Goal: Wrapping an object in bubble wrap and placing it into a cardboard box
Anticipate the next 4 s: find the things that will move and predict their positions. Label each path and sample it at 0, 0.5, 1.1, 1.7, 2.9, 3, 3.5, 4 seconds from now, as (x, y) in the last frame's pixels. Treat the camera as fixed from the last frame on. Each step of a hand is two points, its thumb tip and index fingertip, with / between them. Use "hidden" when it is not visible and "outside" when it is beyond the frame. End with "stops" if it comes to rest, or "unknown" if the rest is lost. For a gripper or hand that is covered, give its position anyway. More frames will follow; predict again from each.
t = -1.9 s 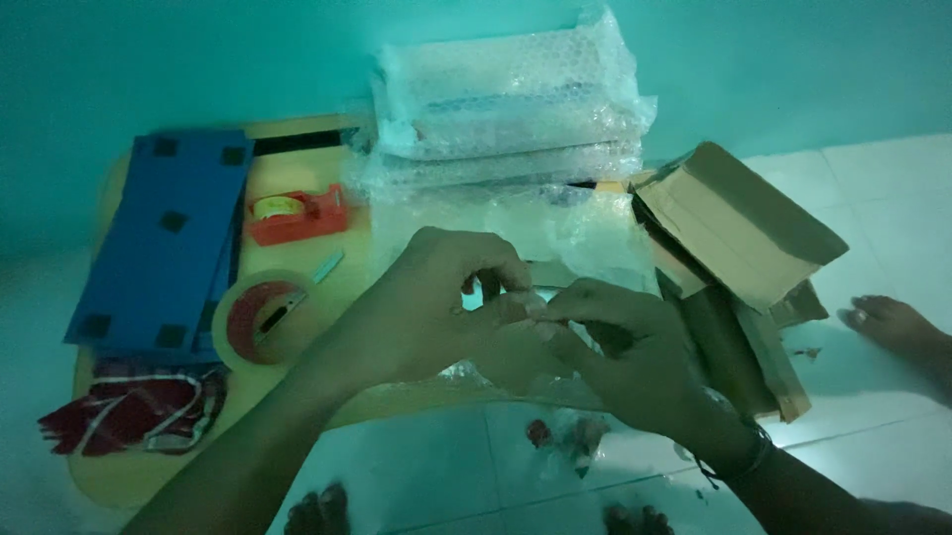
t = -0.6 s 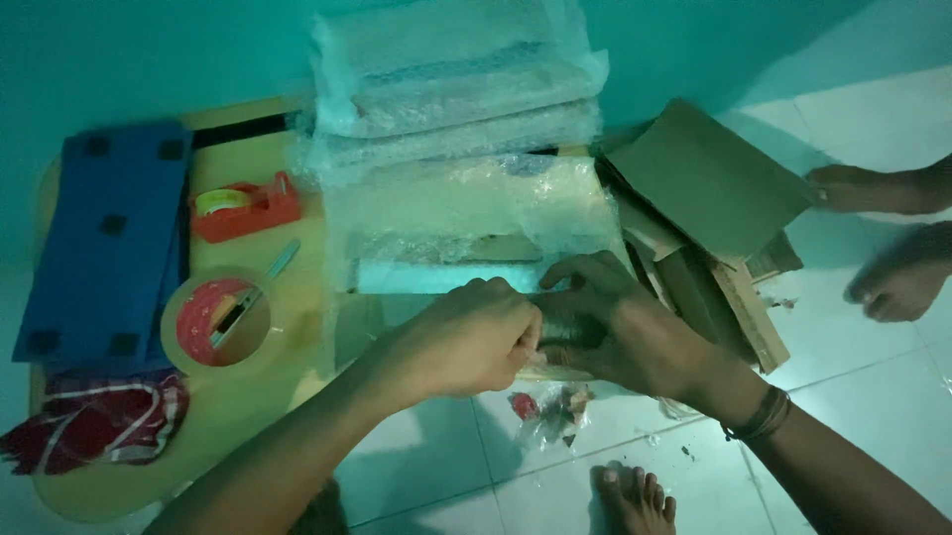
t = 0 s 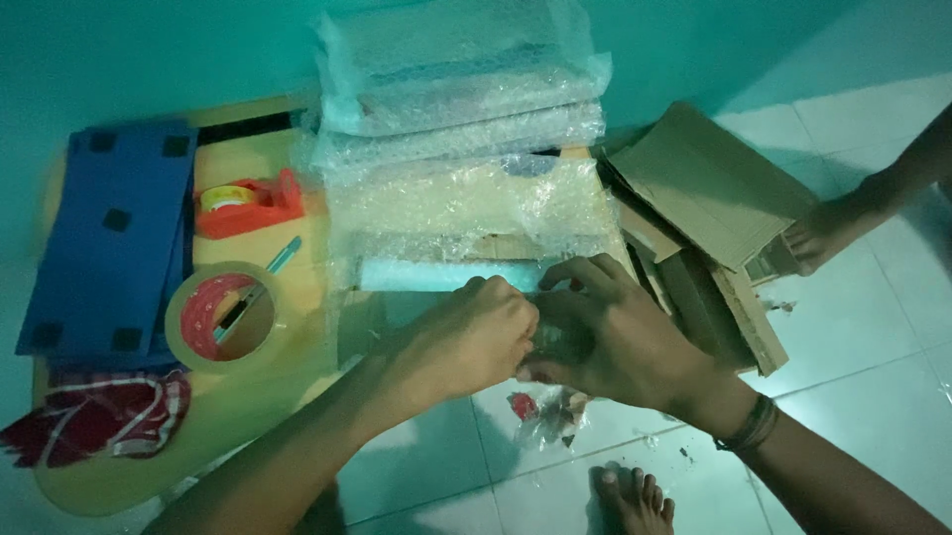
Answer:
piece of clear tape: (531, 342) (519, 324) (529, 318) (525, 323) hidden hidden hidden hidden
left hand: (528, 325)/(513, 358) (522, 318)/(513, 304) (527, 305)/(518, 293) (517, 317)/(501, 306) (378, 276)/(351, 272) (376, 273)/(349, 268) (318, 258)/(290, 251) (247, 229)/(226, 225)
right hand: (539, 381)/(539, 310) (543, 374)/(539, 313) (531, 379)/(536, 311) (537, 376)/(536, 303) (529, 347)/(525, 307) (532, 335)/(525, 311) (542, 322)/(530, 310) (552, 321)/(531, 303)

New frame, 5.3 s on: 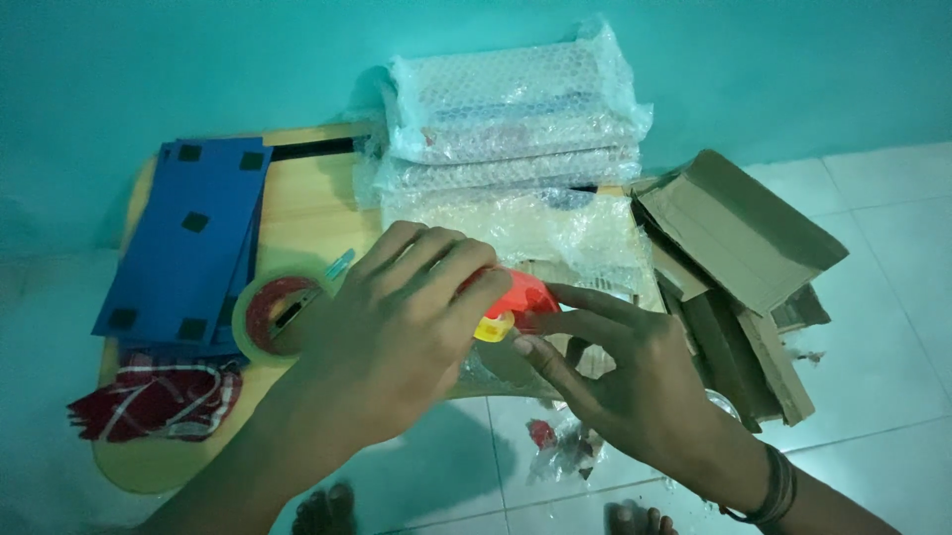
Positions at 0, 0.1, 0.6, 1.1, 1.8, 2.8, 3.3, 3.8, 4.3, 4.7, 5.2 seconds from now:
red tape dispenser: (506, 302) (508, 303) (478, 288) (487, 297) (498, 302) (449, 249) (304, 200) (303, 210) stops
piece of clear tape: hidden hidden hidden hidden hidden (557, 285) (582, 306) (575, 315) (642, 313) (701, 362) (653, 380)
left hand: (457, 320)/(503, 287) (460, 319)/(504, 287) (452, 320)/(473, 255) (457, 330)/(483, 261) (480, 343)/(489, 270) (436, 287)/(434, 212) (300, 226)/(277, 174) (577, 329)/(563, 304) (629, 297)/(633, 305) (707, 369)/(669, 364) (656, 370)/(628, 393)
right hand: (526, 357)/(532, 335) (527, 358)/(544, 351) (564, 335)/(584, 345) (559, 333)/(585, 343) (563, 341)/(589, 352) (623, 312)/(623, 327) (593, 325)/(577, 307) (593, 342)/(577, 322) (668, 338)/(634, 310) (671, 448)/(649, 342) (660, 378)/(645, 348)

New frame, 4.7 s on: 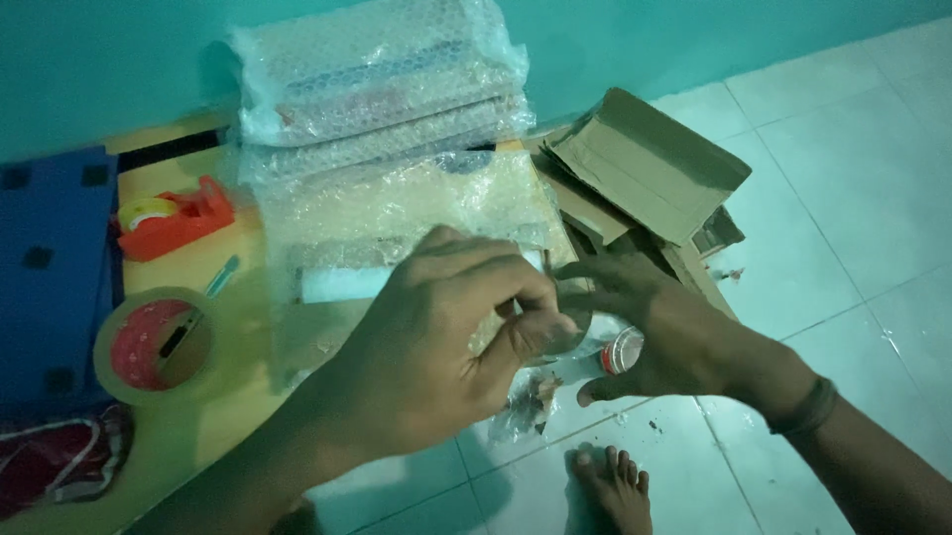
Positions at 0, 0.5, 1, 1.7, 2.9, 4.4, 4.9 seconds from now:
piece of clear tape: (568, 324) (562, 342) (564, 330) (558, 319) (571, 306) (555, 302) (543, 255)
left hand: (574, 331)/(539, 332) (564, 330)/(539, 359) (556, 320)/(543, 339) (549, 312)/(539, 292) (560, 297)/(549, 284) (548, 299)/(544, 278) (532, 252)/(525, 252)
right hand: (592, 403)/(559, 302) (575, 336)/(558, 309) (577, 332)/(562, 302) (553, 348)/(559, 261) (564, 347)/(558, 248) (568, 338)/(554, 220) (566, 328)/(549, 240)

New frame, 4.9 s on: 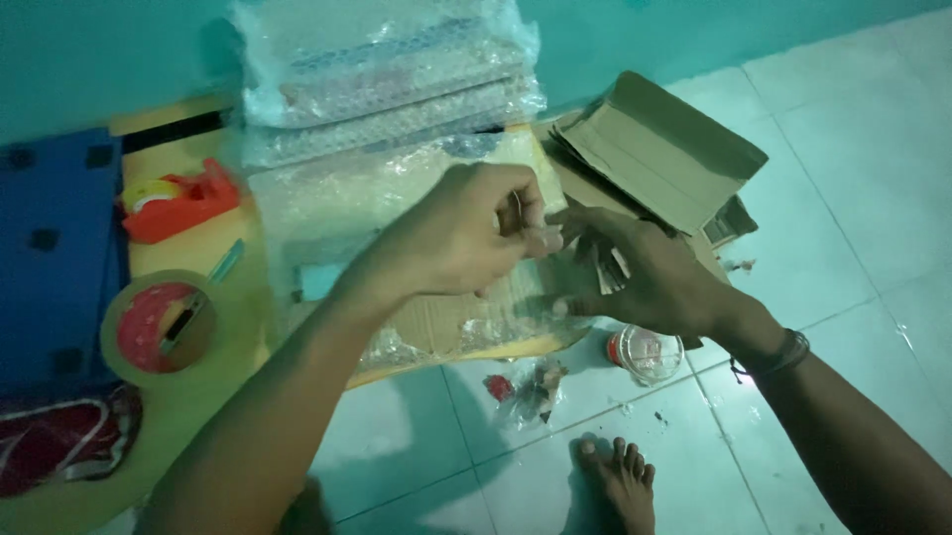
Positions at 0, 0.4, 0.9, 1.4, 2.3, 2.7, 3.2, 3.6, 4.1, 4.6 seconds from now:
bubble wrap sheet: (372, 208) (372, 208) (372, 208) (372, 208) (395, 220) (394, 224) (390, 210) (389, 202) (378, 198) (381, 197)
white block covered in cardboard: (454, 312) (454, 312) (454, 312) (454, 312) (454, 312) (454, 312) (454, 312) (431, 296) (413, 297) (406, 301)
piece of clear tape: (550, 238) (436, 244) (341, 284) (278, 276) hidden hidden hidden hidden hidden hidden
left hand: (539, 235)/(531, 234) (436, 252)/(398, 253) (338, 290)/(323, 283) (276, 285)/(261, 274) (330, 281)/(327, 267) (325, 275)/(328, 263) (356, 272)/(349, 241) (348, 248)/(353, 236) (269, 210)/(303, 180) (293, 230)/(305, 221)
right hand: (573, 314)/(557, 222) (510, 353)/(484, 281) (496, 338)/(478, 295) (505, 322)/(490, 311) (491, 249)/(486, 201) (498, 225)/(487, 190) (490, 183)/(503, 183) (483, 174)/(476, 174) (482, 173)/(473, 177) (502, 176)/(502, 162)

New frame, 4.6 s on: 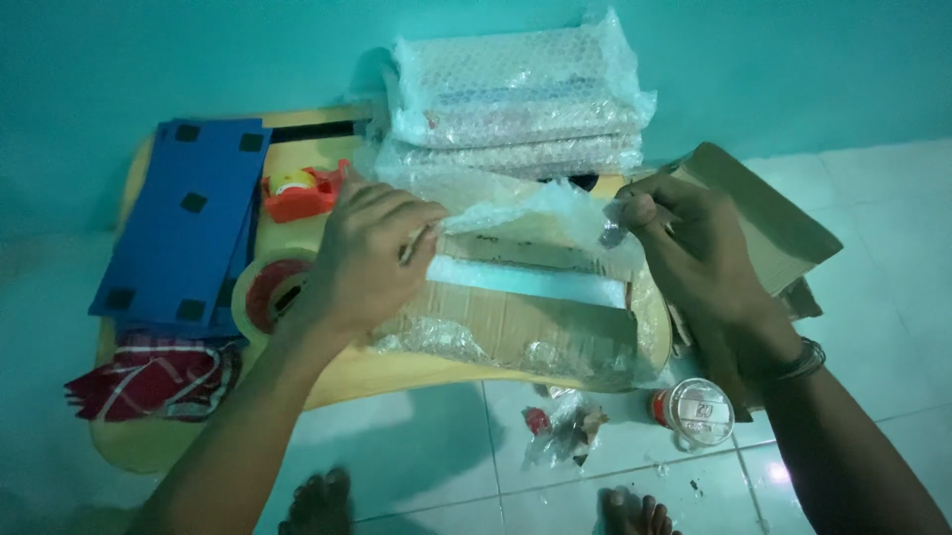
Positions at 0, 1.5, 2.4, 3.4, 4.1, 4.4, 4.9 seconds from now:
bubble wrap sheet: (513, 211) (520, 236) (512, 246) (509, 252) (512, 255) (503, 254) (503, 250)
white block covered in cardboard: (513, 305) (483, 283) stops
left hand: (434, 227)/(444, 221) (444, 263)/(436, 275) (450, 323)/(472, 317) (442, 316)/(460, 313) (442, 319)/(461, 312) (435, 314)/(456, 301) (474, 303)/(459, 254)
right hand: (621, 209)/(620, 198) (491, 297)/(479, 287) (489, 320)/(492, 309) (494, 330)/(488, 313) (488, 326)/(490, 309) (496, 326)/(499, 310) (488, 317)/(499, 306)

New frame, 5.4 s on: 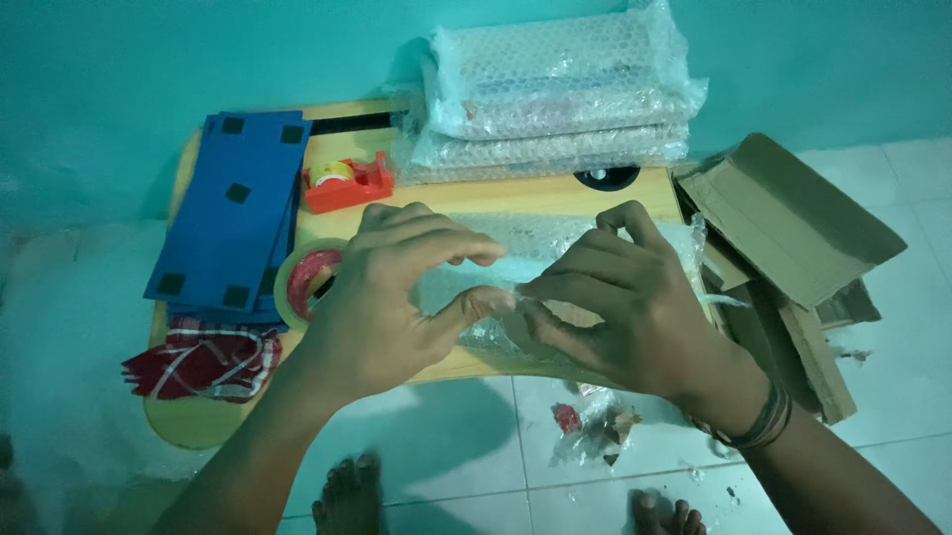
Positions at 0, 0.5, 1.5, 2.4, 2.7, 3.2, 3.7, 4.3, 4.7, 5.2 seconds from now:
bubble wrap sheet: (547, 248) (519, 246) (557, 250) (574, 249) (581, 243) (589, 238) (585, 242) (573, 275) (573, 295) (574, 300)
white block covered in cardboard: (521, 282) (521, 282) (521, 282) (521, 282) (521, 282) (521, 282) (521, 282) (521, 282) (521, 282) (509, 308)
left hand: (512, 311)/(499, 263) (510, 320)/(506, 312) (492, 295)/(500, 280) (516, 279)/(522, 270) (513, 265)/(524, 263) (519, 338)/(531, 239) (540, 309)/(545, 264) (529, 340)/(533, 317) (485, 366)/(504, 318) (473, 374)/(486, 358)
right hand: (530, 311)/(532, 299) (530, 316)/(537, 292) (527, 325)/(554, 287) (546, 320)/(565, 331) (553, 312)/(590, 332) (559, 313)/(588, 331) (575, 313)/(579, 322) (567, 358)/(578, 379) (521, 397)/(508, 403) (536, 403)/(523, 411)

